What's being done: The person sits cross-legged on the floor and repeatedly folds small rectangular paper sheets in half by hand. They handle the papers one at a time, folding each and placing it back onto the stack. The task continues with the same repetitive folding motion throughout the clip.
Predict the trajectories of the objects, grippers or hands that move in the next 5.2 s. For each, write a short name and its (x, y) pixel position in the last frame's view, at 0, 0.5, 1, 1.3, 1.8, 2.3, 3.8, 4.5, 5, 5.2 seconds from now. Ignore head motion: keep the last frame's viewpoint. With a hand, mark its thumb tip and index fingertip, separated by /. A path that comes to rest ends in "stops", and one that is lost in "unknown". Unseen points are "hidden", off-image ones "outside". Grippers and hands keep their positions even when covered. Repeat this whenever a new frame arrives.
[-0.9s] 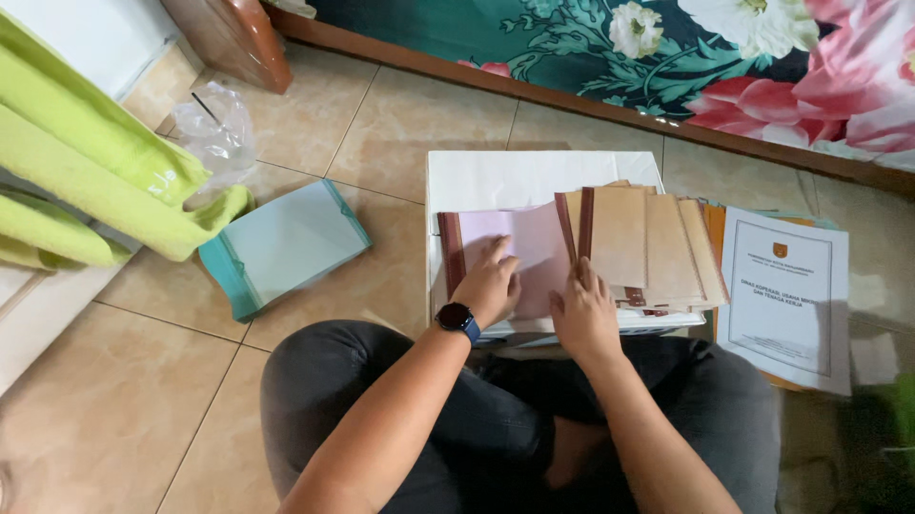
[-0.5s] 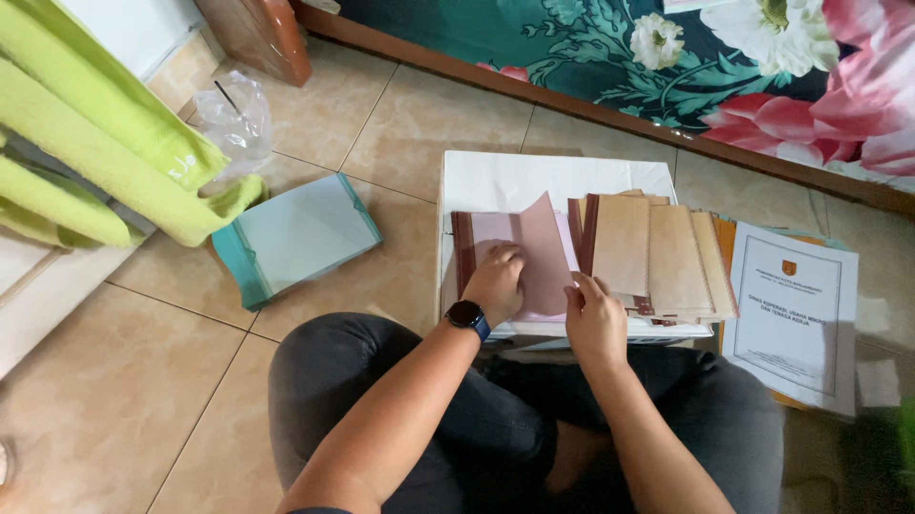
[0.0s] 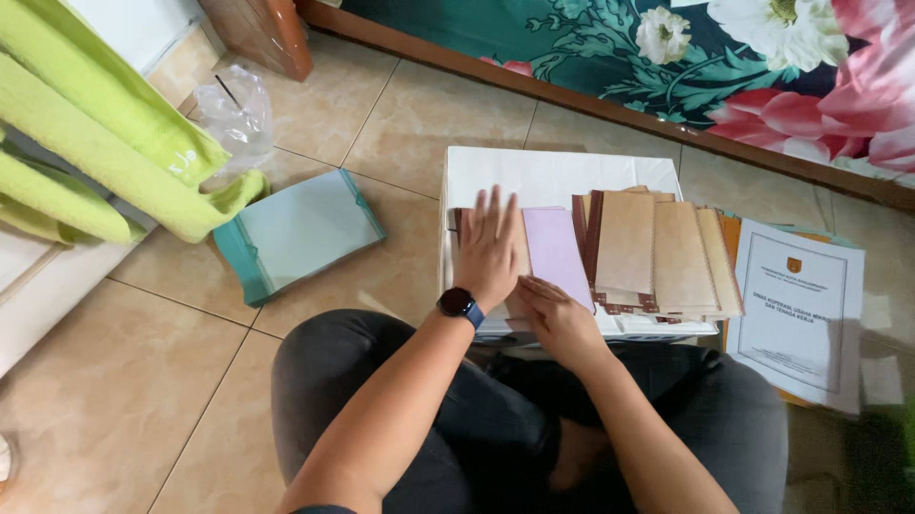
tan and lilac paper sheet with maroon edge: (500, 260) (495, 256) (494, 257) (536, 249) (690, 249) stops
tan and lilac paper sheet with maroon edge: (555, 253) (555, 253) (555, 253) (555, 253) (555, 253) (542, 256) (499, 255) (504, 257) (566, 242) (684, 248)
left hand: (514, 243)/(508, 199) (511, 259)/(513, 226) (507, 257)/(510, 224) (523, 247)/(526, 205) (571, 315)/(553, 264) (538, 285)/(540, 264) (520, 259)/(523, 226) (519, 263)/(517, 226) (524, 250)/(517, 214) (559, 313)/(555, 266)
right hand: (529, 308)/(519, 292) (521, 264)/(518, 225) (535, 293)/(542, 280) (555, 271)/(559, 264) (701, 276)/(735, 267) (592, 282)/(598, 259) (533, 297)/(529, 289) (533, 332)/(544, 294) (589, 267)/(595, 263) (702, 272)/(722, 262)

